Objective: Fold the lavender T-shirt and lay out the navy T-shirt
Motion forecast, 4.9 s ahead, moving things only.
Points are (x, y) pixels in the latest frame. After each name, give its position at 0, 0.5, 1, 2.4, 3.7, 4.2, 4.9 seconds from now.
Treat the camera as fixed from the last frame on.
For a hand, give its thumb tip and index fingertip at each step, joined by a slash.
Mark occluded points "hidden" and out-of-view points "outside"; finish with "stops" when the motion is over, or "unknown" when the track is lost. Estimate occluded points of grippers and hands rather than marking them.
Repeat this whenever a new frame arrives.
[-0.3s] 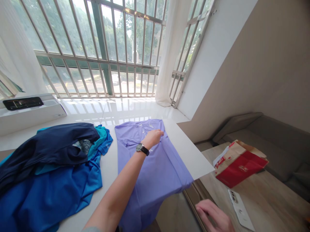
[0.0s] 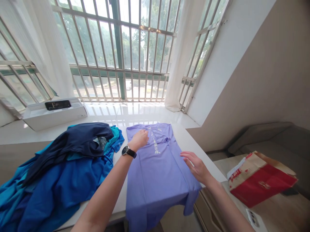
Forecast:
lavender T-shirt: (159, 173) (158, 165) (158, 165) (156, 165) (156, 160) (155, 159) (154, 157)
left hand: (148, 137)/(149, 133) (143, 144)/(139, 137) (142, 146)/(139, 139) (142, 147)/(139, 139) (142, 147)/(139, 139) (142, 145)/(139, 138) (134, 132)/(130, 130)
right hand: (184, 158)/(179, 156) (165, 144)/(167, 137) (157, 139)/(163, 134) (145, 135)/(145, 136) (145, 132)/(144, 132) stops

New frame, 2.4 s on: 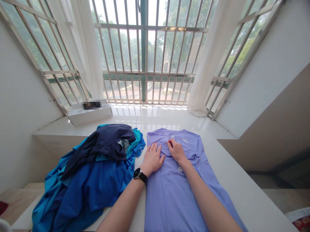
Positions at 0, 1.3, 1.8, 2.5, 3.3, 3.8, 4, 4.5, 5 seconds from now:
lavender T-shirt: (180, 180) (180, 174) (179, 173) stops
left hand: (164, 155)/(161, 146) (165, 155)/(161, 146) (165, 154)/(161, 144) (155, 137)/(151, 134) (157, 136)/(151, 132) (157, 138)/(150, 133) (158, 137)/(153, 130) (165, 143)/(160, 135) (165, 143)/(160, 135)
right hand: (168, 142)/(167, 143) (167, 138)/(166, 138) (167, 140)/(165, 136) (166, 141)/(166, 137) (166, 140)/(165, 136) (166, 141)/(166, 136) (166, 142)/(166, 138) (181, 136)/(179, 135) (185, 140)/(186, 137)

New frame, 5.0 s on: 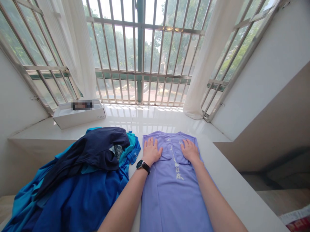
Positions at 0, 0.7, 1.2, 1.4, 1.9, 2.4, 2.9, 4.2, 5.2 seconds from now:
lavender T-shirt: (174, 179) (175, 180) (178, 179) (178, 177) (177, 175) (177, 175) (177, 174) (175, 175) (180, 199)
left hand: (162, 148)/(156, 139) (164, 148)/(159, 139) (176, 141)/(173, 140) (175, 141)/(173, 140) (174, 140)/(173, 140) (174, 137)/(173, 138) (172, 138)/(173, 137) (190, 153)/(184, 140) unknown
right hand: (182, 144)/(183, 140) (195, 139)/(190, 138) (200, 142)/(197, 141) (195, 143)/(193, 140) (191, 141)/(188, 139) (193, 138)/(191, 139) (192, 138)/(191, 139) (187, 141)/(185, 141) outside

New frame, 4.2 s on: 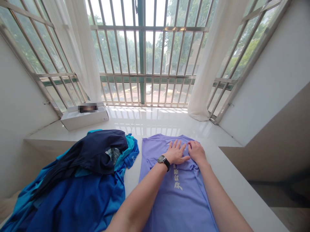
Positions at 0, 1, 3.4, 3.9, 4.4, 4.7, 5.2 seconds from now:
lavender T-shirt: (176, 182) (178, 209) hidden hidden outside (180, 207) (180, 204)
right hand: (189, 145)/(188, 144) outside unknown

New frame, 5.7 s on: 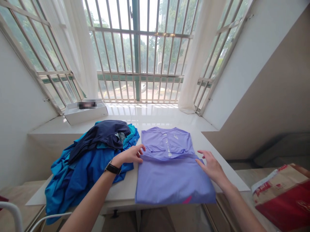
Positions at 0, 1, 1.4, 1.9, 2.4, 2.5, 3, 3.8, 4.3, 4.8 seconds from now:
lavender T-shirt: (172, 166) (172, 161) stops
left hand: (143, 162)/(145, 153) (147, 155)/(146, 156) stops
right hand: (195, 158)/(196, 153) (151, 157)/(151, 157) stops

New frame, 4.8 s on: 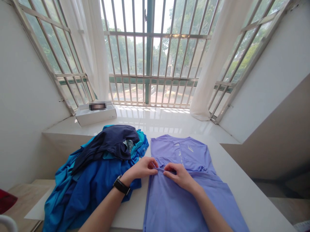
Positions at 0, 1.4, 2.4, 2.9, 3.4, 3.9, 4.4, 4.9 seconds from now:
lavender T-shirt: (187, 182) (187, 191) stops
right hand: (164, 172)/(164, 174) (223, 187)/(225, 190) (217, 177)/(218, 182) (217, 177)/(225, 187) (216, 181)/(216, 179) (218, 185)/(217, 184) (222, 188)/(222, 190) (221, 182)/(222, 187)

